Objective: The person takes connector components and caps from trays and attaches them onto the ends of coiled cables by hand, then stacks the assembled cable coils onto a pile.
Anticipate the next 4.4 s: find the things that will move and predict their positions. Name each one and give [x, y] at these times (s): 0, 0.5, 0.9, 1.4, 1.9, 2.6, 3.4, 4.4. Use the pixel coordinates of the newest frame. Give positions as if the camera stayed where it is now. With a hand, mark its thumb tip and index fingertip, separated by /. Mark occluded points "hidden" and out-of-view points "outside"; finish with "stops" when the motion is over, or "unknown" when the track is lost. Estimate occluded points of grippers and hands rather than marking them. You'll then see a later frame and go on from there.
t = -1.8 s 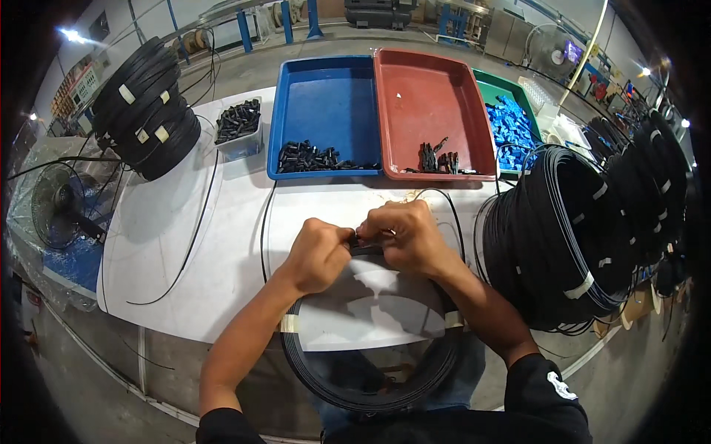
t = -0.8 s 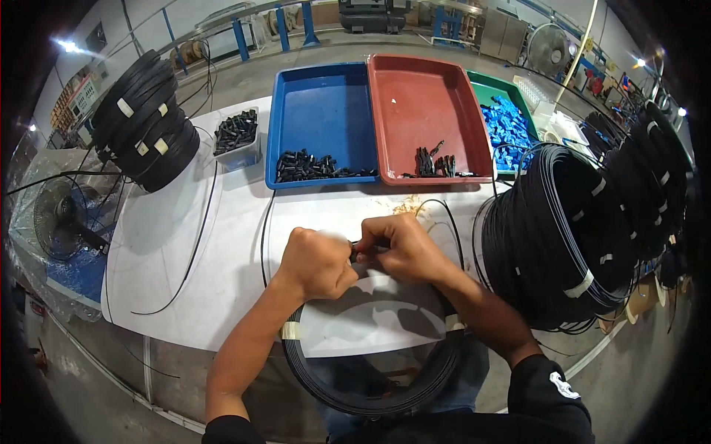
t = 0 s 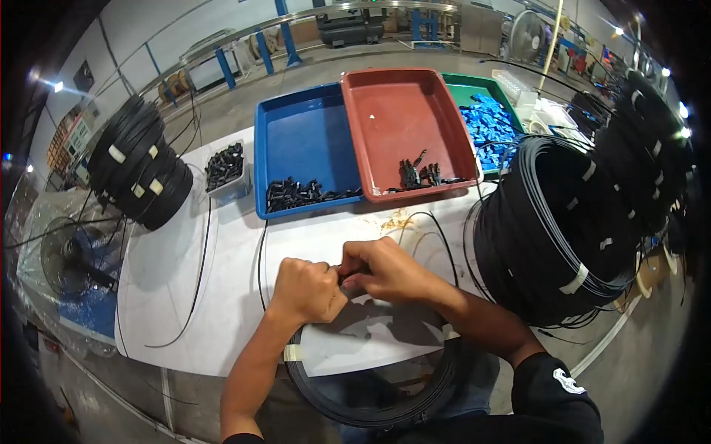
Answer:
black connector body: [340, 274] [344, 240] [351, 245] [349, 246] [349, 245] [352, 219] [363, 214] [366, 216]
left hand: [338, 290]/[326, 284] [360, 186]/[369, 177] [363, 190]/[370, 186] [359, 188]/[366, 185] [360, 181]/[368, 174] [348, 192]/[356, 191] [348, 210]/[335, 188] [351, 218]/[339, 187]
right hand: [346, 283]/[347, 270] [359, 243]/[351, 240] [360, 243]/[356, 239] [358, 243]/[356, 238] [360, 245]/[352, 239] [362, 228]/[357, 218] [371, 220]/[365, 207] [382, 222]/[369, 211]

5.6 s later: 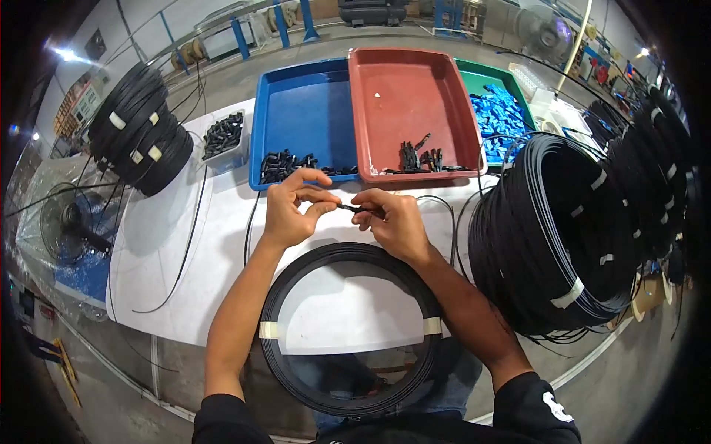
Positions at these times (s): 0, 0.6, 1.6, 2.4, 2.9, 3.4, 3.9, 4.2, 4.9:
blue connector cap: hidden hidden hidden hidden hidden hidden [481, 103] [410, 119] [312, 198]
black connector body: [350, 208] [337, 224] [347, 199] hidden hidden hidden hidden [336, 209] [351, 209]
left hand: [332, 204]/[327, 182] [366, 172]/[371, 156] [329, 196]/[327, 184] [473, 125]/[471, 112] [465, 118]/[469, 114] [464, 127]/[465, 125] [481, 108]/[483, 100] [410, 129]/[410, 93] [316, 203]/[306, 181]
right hand: [360, 214]/[356, 204] [351, 229]/[344, 221] [349, 205]/[353, 197] [341, 226]/[334, 214] [331, 239]/[326, 227] [335, 234]/[330, 222] [335, 235]/[323, 222] [346, 212]/[343, 205] [354, 215]/[355, 209]

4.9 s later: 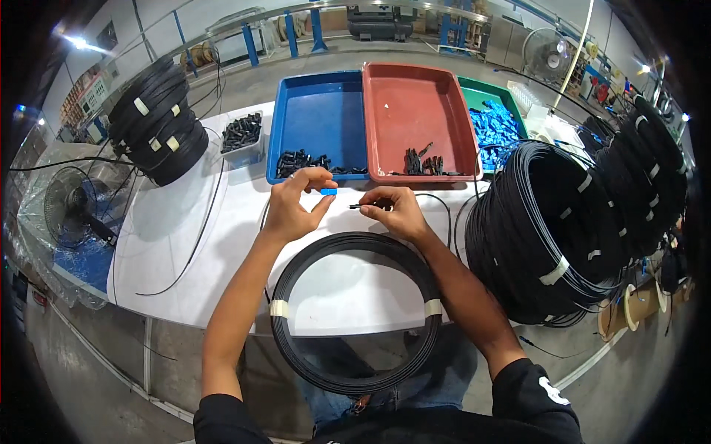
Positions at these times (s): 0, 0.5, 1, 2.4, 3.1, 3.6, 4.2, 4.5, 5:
blue connector cap: [329, 191] [340, 209] [338, 209] [340, 217] [350, 212] [346, 207] [343, 215] [342, 219] [339, 233]
black connector body: [361, 205] [361, 212] [357, 213] [355, 220] [364, 211] [361, 207] [354, 209] [353, 217] hidden
left hand: [331, 196]/[325, 174] [344, 216]/[335, 191] [342, 214]/[334, 194] [342, 222]/[336, 200] [344, 220]/[348, 199] [337, 214]/[341, 205] [335, 213]/[343, 208] [334, 217]/[325, 187] [290, 244]/[268, 228]
right hand: [364, 211]/[364, 206] [370, 217]/[366, 212] [367, 216]/[362, 213] [364, 223]/[362, 219] [366, 213]/[372, 205] [359, 213]/[361, 203] [367, 216]/[363, 211] [361, 217]/[354, 211] [359, 263]/[349, 230]

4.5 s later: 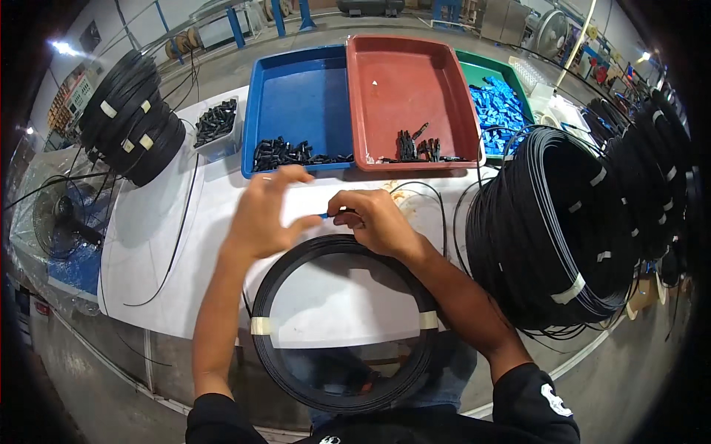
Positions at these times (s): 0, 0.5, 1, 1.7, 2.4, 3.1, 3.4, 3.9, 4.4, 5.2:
black cable coil with tape bands: [345, 323] [345, 321] [343, 325] [346, 327] [343, 327] [345, 328] [348, 324] [328, 399] outside [383, 312]
blue connector cap: [324, 215] [323, 230] [315, 235] [318, 239] [302, 240] [290, 246] [448, 278] [439, 313] [322, 292] [182, 247]
black connector body: [338, 213] hidden hidden hidden hidden hidden [434, 269] [420, 311] [311, 296] [183, 262]
left hand: [315, 214]/[302, 181] [268, 246]/[245, 227] [200, 257]/[190, 245] [224, 141]/[212, 140] [321, 132]/[318, 120] [367, 214]/[358, 221] [364, 264]/[364, 227] [319, 307]/[334, 257] [54, 319]/[123, 315] [258, 381]/[213, 365]
right hand: [346, 212]/[338, 206] [347, 263]/[334, 227] [342, 262]/[329, 231] [343, 262]/[330, 234] [338, 260]/[311, 237] [329, 250]/[293, 237] [375, 419]/[333, 392] outside outside/[355, 404] [459, 332]/[445, 321]

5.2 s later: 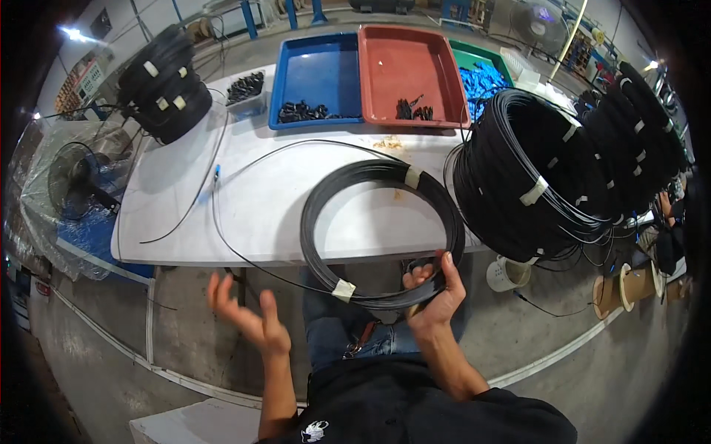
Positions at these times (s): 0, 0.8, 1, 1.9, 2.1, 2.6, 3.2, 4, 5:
black cable coil with tape bands: [382, 234] [356, 242] [348, 248] [558, 132] [551, 149] [545, 159] [548, 160] [541, 175] [537, 172]
blue connector cap: [218, 170] [222, 137] [189, 250] hidden hidden hidden hidden hidden hidden
black connector body: [217, 183] [235, 135] [198, 238] hidden hidden hidden hidden hidden hidden
left hand: [268, 291]/[227, 278] [312, 268]/[257, 252] [306, 289]/[256, 264] [508, 89]/[532, 41] [505, 108]/[528, 77] [504, 109]/[535, 83] [509, 106]/[535, 81] [505, 114]/[523, 90] [517, 109]/[527, 89]
right hand: [449, 256]/[437, 248] [393, 203]/[399, 151] [390, 195]/[380, 148] [612, 165]/[619, 127] [598, 178]/[607, 144] [604, 186]/[607, 154] [604, 186]/[604, 162] [588, 190]/[605, 159] [588, 177]/[604, 149]

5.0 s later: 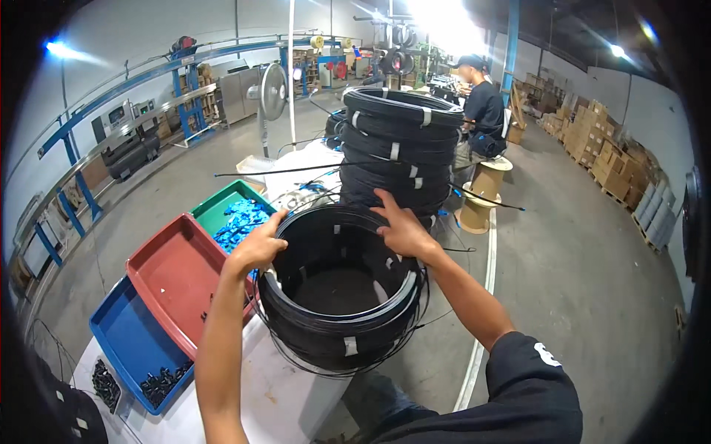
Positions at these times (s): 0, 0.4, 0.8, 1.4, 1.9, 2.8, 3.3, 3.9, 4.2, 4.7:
black cable coil with tape bands: [339, 264] [343, 259] [348, 259] [345, 248] [339, 249] stops
left hand: [283, 244]/[278, 210] [268, 221]/[251, 210] [239, 258]/[254, 235] [258, 247]/[267, 230] [211, 424]/[202, 404] unknown
right hand: [381, 232]/[376, 193] [405, 224]/[412, 203] [422, 223]/[418, 201] [419, 215]/[411, 194] [317, 414]/[305, 397] unknown

